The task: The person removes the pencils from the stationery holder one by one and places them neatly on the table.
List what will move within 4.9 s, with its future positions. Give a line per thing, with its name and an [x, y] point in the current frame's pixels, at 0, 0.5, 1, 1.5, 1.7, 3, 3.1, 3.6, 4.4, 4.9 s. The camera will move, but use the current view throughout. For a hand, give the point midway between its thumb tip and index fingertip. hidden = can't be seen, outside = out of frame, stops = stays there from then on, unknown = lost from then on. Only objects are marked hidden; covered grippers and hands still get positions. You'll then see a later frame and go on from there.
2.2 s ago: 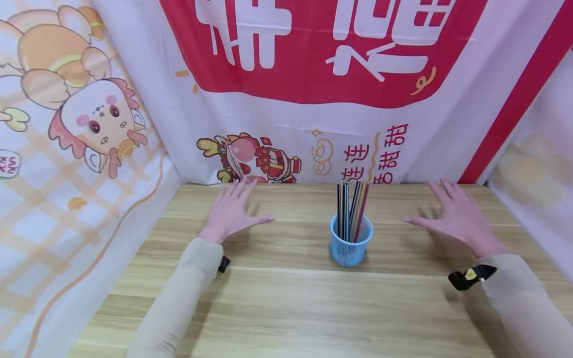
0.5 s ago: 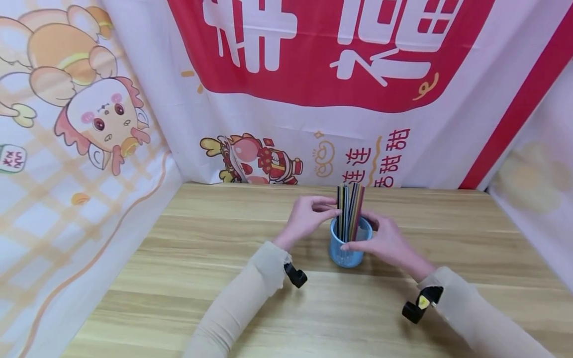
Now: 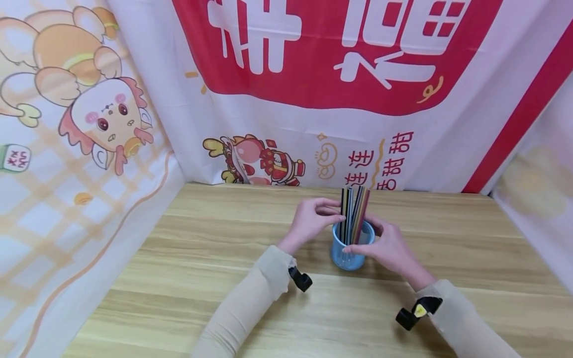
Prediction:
black pencil: [342, 216] [340, 211] [323, 189] [309, 181] [307, 184] [312, 227] [310, 229] [309, 233] [308, 243] [308, 243]
left hand: [338, 211] [337, 205] [318, 181] [304, 173] [303, 174] [308, 210] [307, 212] [308, 216] [306, 216] [309, 202]

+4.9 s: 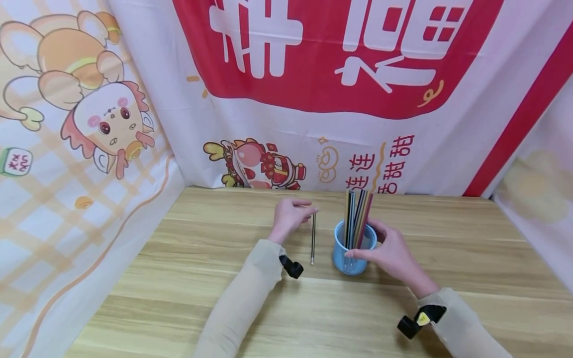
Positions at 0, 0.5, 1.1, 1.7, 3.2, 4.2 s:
yellow pencil: [346, 220] [346, 220] [346, 220] [346, 218] [343, 218] [335, 210]
left hand: [310, 205] [326, 204] [342, 213] [343, 212] [338, 203] [325, 185]

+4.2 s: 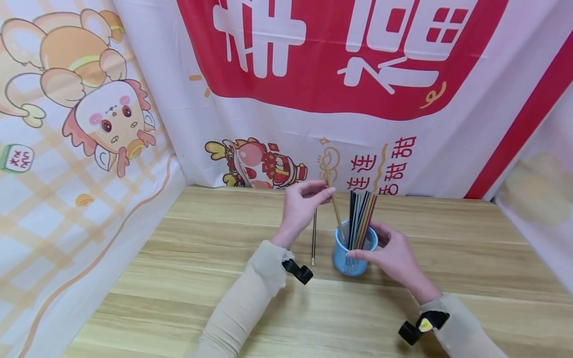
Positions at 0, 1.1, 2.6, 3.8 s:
yellow pencil: [337, 211] [308, 182] [305, 212] [305, 235]
left hand: [327, 186] [300, 169] [302, 192] [303, 217]

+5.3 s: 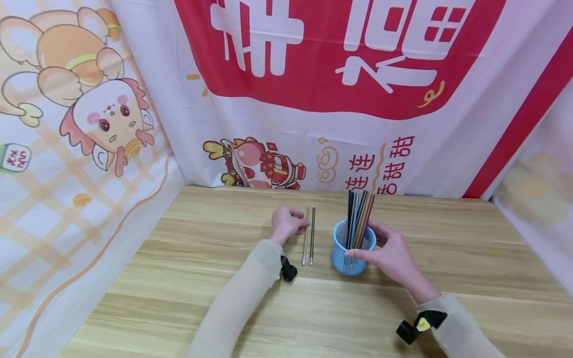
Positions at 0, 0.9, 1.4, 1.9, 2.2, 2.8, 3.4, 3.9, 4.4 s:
left hand: [302, 219] [303, 195] [324, 195] [337, 205] [342, 209] [344, 209] [345, 210] [343, 208] [341, 205]

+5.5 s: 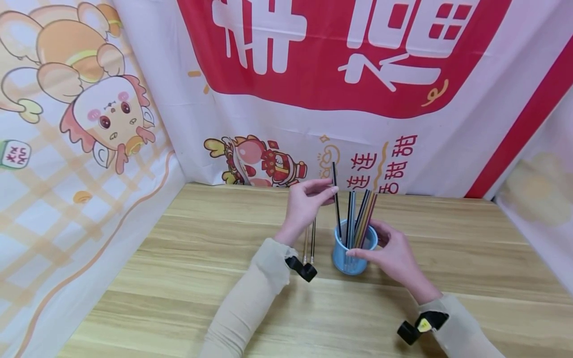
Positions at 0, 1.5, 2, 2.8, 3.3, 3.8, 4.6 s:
black pencil: [337, 202] [308, 194] [301, 202] [299, 214] [299, 222] [299, 228] [298, 233]
left hand: [331, 185] [303, 177] [299, 184] [296, 195] [297, 204] [298, 210] [298, 215]

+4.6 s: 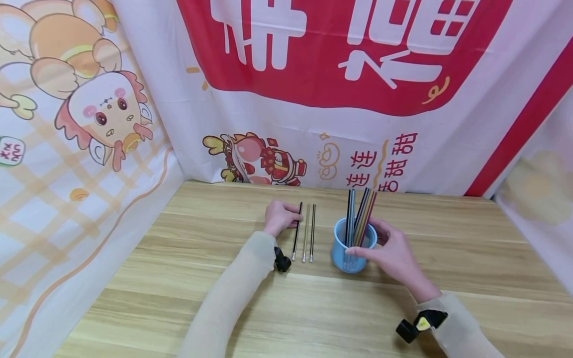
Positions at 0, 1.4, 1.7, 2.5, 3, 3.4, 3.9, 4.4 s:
left hand: [297, 214] [316, 192] [327, 197] [345, 209] [345, 209] [345, 208] [345, 208] [342, 204]

